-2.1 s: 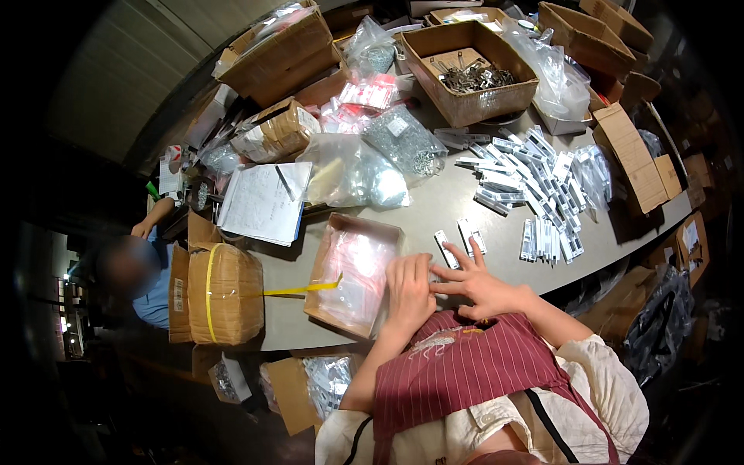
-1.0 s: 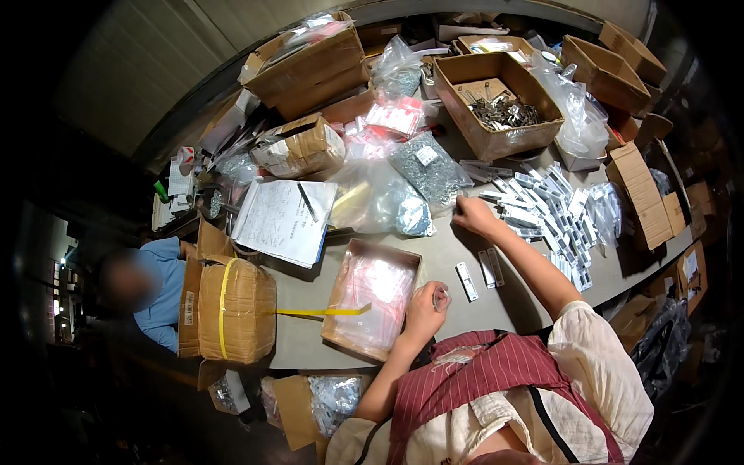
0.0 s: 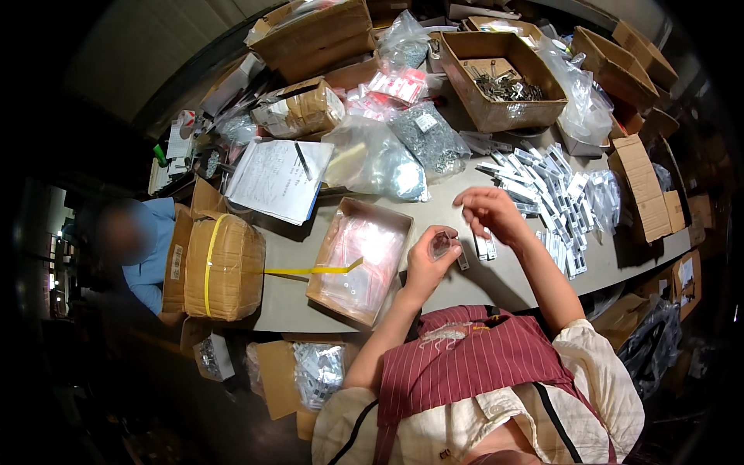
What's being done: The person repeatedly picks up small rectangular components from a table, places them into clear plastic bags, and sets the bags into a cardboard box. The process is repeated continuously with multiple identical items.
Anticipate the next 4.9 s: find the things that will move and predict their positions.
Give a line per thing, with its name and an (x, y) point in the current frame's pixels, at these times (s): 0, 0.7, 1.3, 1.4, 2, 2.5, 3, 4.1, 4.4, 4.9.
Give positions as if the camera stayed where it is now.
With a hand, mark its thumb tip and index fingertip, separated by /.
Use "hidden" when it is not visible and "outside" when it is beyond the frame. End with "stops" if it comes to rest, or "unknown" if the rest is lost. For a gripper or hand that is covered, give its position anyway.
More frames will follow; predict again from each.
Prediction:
small clear plastic bag: (441, 245) (411, 245) (441, 245) (428, 247) (395, 257) (399, 253) (398, 256) (392, 263) (394, 264) (424, 271)
pair of rectangular metal components: (484, 245) (484, 245) (484, 245) (484, 245) (484, 245) (484, 245) (484, 245) (484, 245) (483, 242) (496, 258)
left hand: (456, 249)/(451, 235) (392, 225)/(410, 216) (449, 256)/(451, 237) (447, 255)/(444, 241) (415, 260)/(410, 249) (417, 255)/(413, 246) (417, 256)/(414, 248) (408, 263)/(403, 251) (411, 263)/(406, 249) (438, 268)/(432, 252)
right hand: (469, 200)/(459, 204) (474, 200)/(476, 195) (452, 254)/(451, 249) (488, 299)/(484, 293) (610, 409)/(599, 389) (672, 410)/(643, 393) (654, 382)/(663, 389) (496, 233)/(484, 212) (486, 259)/(476, 224) (490, 284)/(502, 232)

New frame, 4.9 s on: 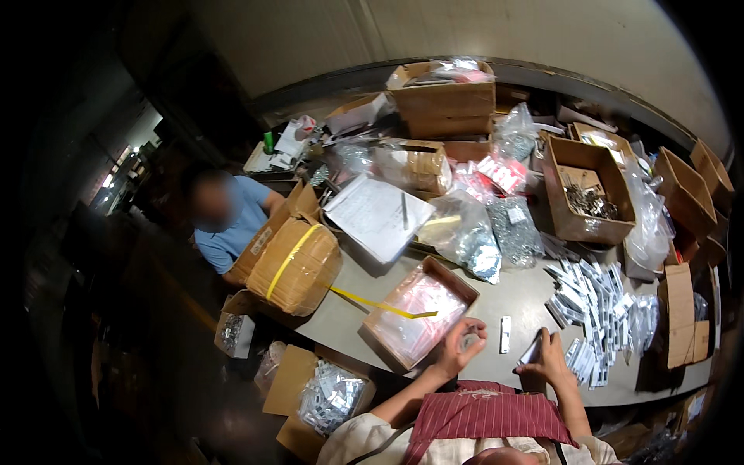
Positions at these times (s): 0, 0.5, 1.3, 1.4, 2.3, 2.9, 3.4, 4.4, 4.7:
small clear plastic bag: (470, 341) (487, 342) (505, 357) (506, 357) (498, 343) (502, 348) (494, 351) (486, 348) (488, 347)
pair of rectangular metal components: (532, 350) (529, 362) (511, 349) (511, 349) (500, 344) (505, 350) (497, 354) (485, 352) (487, 351)
left hand: (482, 342)/(482, 327) (498, 351)/(500, 338) (514, 369)/(518, 361) (520, 361)/(519, 360) (502, 348)/(507, 334) (494, 336)/(497, 333) (491, 343)/(491, 338) (485, 336)/(482, 331) (485, 334)/(483, 330)
right hand: (518, 373)/(544, 330) (534, 356)/(545, 352) (517, 342)/(516, 332) (516, 333)/(516, 328) (512, 342)/(512, 338) (512, 347)/(518, 341) (500, 349)/(505, 343) (501, 352)/(505, 347) (500, 356)/(506, 349)

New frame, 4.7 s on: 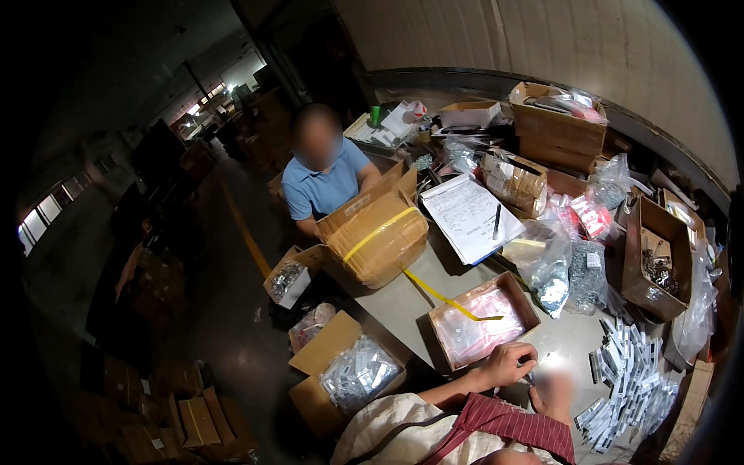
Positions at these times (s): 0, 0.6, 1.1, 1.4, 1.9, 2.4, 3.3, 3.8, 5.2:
small clear plastic bag: (529, 375) (525, 374) (522, 387) (526, 385) (536, 377) (536, 376) (530, 367) (513, 370) (517, 366)
pair of rectangular metal components: (529, 378) (525, 378) (522, 389) (526, 387) (536, 377) (536, 376) (530, 367) (513, 370) (516, 366)
left hand: (532, 362)/(531, 358) (529, 357)/(528, 353) (531, 359)/(534, 354) (521, 364)/(534, 353) (521, 387)/(541, 358) (525, 391)/(541, 361) (526, 371)/(528, 361) (521, 375)/(514, 368) (520, 373)/(514, 364)

